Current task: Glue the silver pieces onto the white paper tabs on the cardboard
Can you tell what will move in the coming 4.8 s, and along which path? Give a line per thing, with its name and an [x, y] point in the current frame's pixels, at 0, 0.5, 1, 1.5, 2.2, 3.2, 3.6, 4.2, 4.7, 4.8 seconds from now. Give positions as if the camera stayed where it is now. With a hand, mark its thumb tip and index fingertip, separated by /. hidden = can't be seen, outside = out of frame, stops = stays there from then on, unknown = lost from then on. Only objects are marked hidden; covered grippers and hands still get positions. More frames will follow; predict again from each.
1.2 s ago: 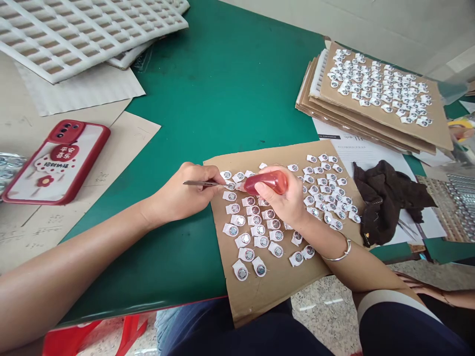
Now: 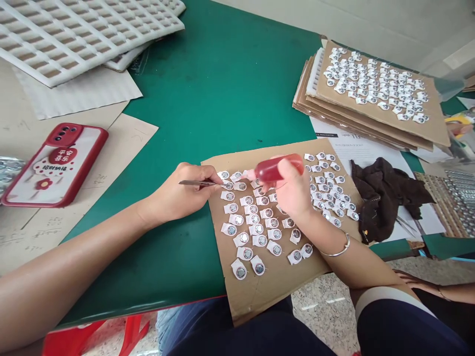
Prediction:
red glue squeeze bottle: [278, 168] [306, 153] [303, 155] [304, 156] [294, 159] [267, 175] stops
metal tweezers: [200, 183] [219, 189] [219, 196] [219, 197] [225, 202] hidden hidden hidden hidden hidden
left hand: [218, 186]/[222, 187] [238, 189]/[239, 188] [238, 193]/[239, 193] [238, 193]/[241, 192] [237, 196]/[242, 199] [242, 212]/[240, 211] stops
right hand: [279, 164]/[271, 164] [324, 138]/[300, 143] [315, 143]/[296, 146] [312, 143]/[298, 149] [298, 147]/[291, 150] [256, 177]/[264, 168] stops

